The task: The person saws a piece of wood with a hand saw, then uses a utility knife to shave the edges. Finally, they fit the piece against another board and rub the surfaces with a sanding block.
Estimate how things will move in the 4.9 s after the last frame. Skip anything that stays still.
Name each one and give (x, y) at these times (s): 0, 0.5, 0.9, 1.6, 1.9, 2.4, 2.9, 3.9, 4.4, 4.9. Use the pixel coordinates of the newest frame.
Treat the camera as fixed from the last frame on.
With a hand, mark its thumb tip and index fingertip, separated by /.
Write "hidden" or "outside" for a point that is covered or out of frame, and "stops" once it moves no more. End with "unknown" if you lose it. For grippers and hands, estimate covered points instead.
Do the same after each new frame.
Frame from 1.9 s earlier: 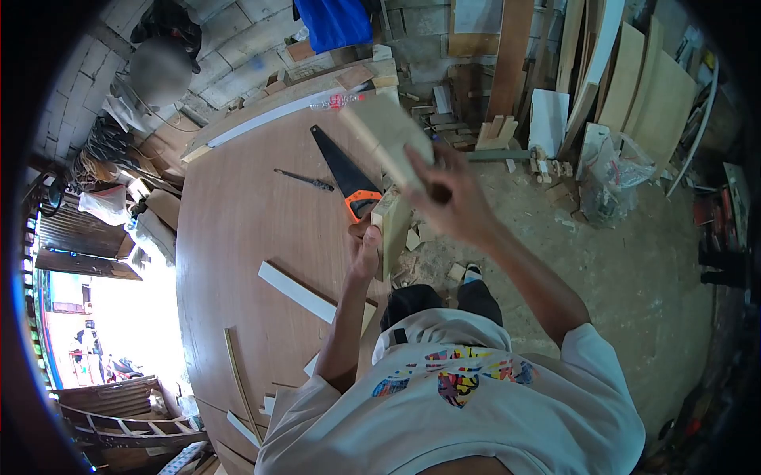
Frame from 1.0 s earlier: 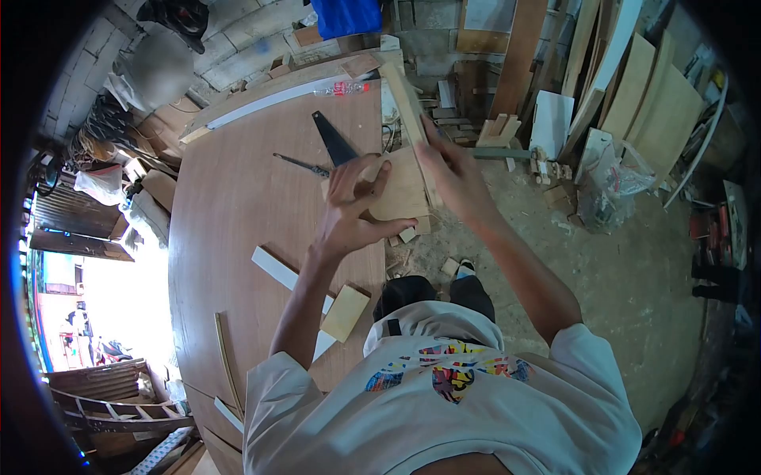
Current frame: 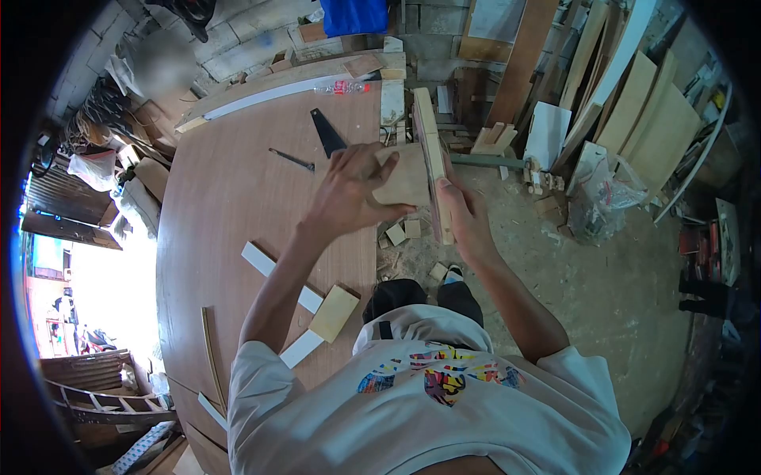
small pale wood block: (392, 177) (392, 173) (393, 173) (384, 181) (376, 199) (378, 214) (380, 228) (384, 225) (380, 220) (389, 227)
sanding block with maroon sandpaper: (433, 164) (432, 154) (432, 164) (457, 175) (479, 193) (391, 197) (417, 143) (382, 144) (407, 145) (408, 141)
left hand: (402, 211)/(397, 159) (407, 216)/(404, 164) (402, 207)/(399, 158) (396, 214)/(374, 165) (364, 238)/(381, 199) (367, 243)/(374, 199) (336, 223)/(378, 195) (374, 225)/(390, 205) (353, 214)/(382, 209) (354, 222)/(378, 203)
right hand: (440, 174)/(437, 157) (449, 161)/(440, 148) (449, 165)/(435, 155) (461, 198)/(450, 192) (509, 204)/(476, 196) (409, 268)/(413, 213) (417, 199)/(428, 154) (399, 203)/(409, 154) (409, 191)/(416, 155) (410, 187)/(419, 150)

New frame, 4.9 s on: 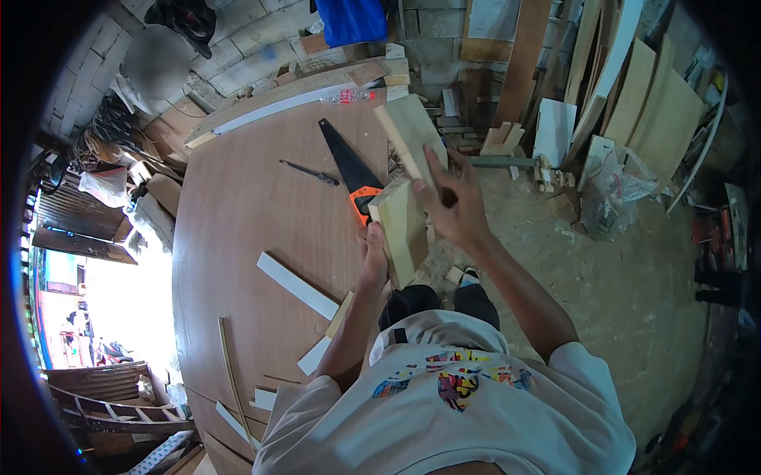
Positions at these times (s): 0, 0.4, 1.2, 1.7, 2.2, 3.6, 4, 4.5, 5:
small pale wood block: (400, 230) (404, 224) (405, 243) (392, 223) (395, 224) (375, 235) (402, 235) (400, 239) (408, 238)
sanding block with maroon sandpaper: (413, 145) (431, 146) (435, 195) (430, 177) (426, 172) (445, 216) (460, 197) (433, 187) (442, 180)
left hand: (365, 227)/(388, 208) (394, 263)/(402, 215) (397, 264)/(408, 229) (383, 232)/(393, 212) (383, 224)/(389, 227) (353, 225)/(367, 236) (417, 271)/(398, 213) (408, 275)/(421, 219) (417, 272)/(431, 224)
right hand: (417, 190)/(424, 153) (435, 180)/(439, 151) (447, 199)/(433, 184) (443, 182)/(430, 185) (437, 174)/(426, 175) (459, 223)/(447, 218) (473, 214)/(466, 195) (451, 209)/(447, 179) (453, 188)/(448, 167)

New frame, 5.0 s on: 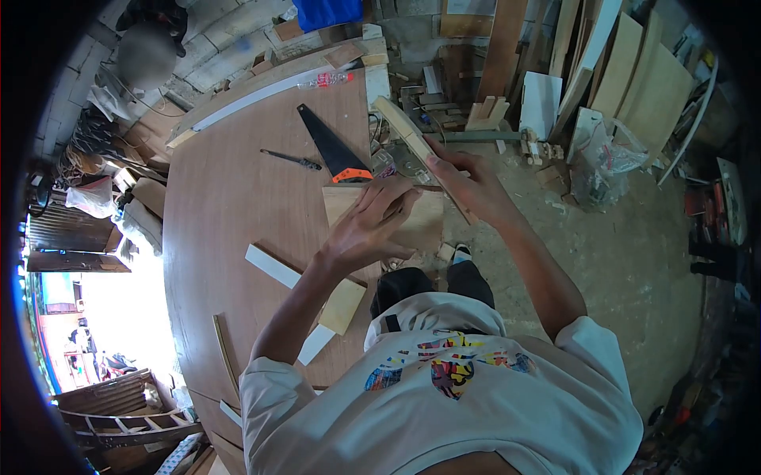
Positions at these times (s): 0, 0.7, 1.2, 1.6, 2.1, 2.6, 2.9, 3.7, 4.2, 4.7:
small pale wood block: (390, 217) (401, 216) (375, 211) (388, 210) (382, 206) (387, 194) (389, 187) stops
sanding block with maroon sandpaper: (422, 154) (453, 155) (448, 165) (404, 152) (399, 139) (414, 152) (405, 154) (404, 144) stops
left hand: (403, 252)/(413, 201) (425, 260)/(390, 166) (378, 195)/(375, 173) (408, 202)/(378, 174) (409, 209)/(365, 169) (406, 222)/(386, 172) (406, 218)/(386, 161) (398, 210)/(388, 151) (398, 211)/(394, 161) (393, 214)/(393, 164)
right hand: (433, 162)/(428, 141) (460, 157)/(451, 156) (459, 178)/(456, 162) (425, 193)/(426, 153) (419, 178)/(418, 137) (435, 170)/(433, 149) (416, 161)/(411, 147) (415, 147)/(405, 157) (419, 145)/(409, 155) (419, 147)/(407, 165)

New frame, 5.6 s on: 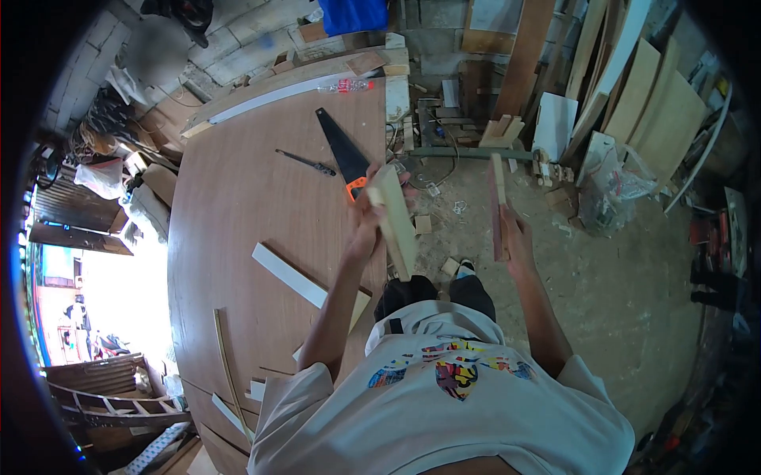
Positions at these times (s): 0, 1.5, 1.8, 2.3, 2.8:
small pale wood block: (394, 221) (391, 244) (386, 224) (401, 228) (411, 230)
sanding block with maroon sandpaper: (498, 208) (437, 237) (442, 233) (464, 195) (476, 188)
left hand: (398, 214)/(383, 164) (362, 207)/(373, 216) (338, 219)/(353, 217) (386, 253)/(380, 237) (397, 268)/(382, 239)
right hand: (505, 206)/(496, 213) (454, 241)/(439, 240) (459, 238)/(438, 236) (456, 223)/(456, 209) (467, 217)/(465, 202)

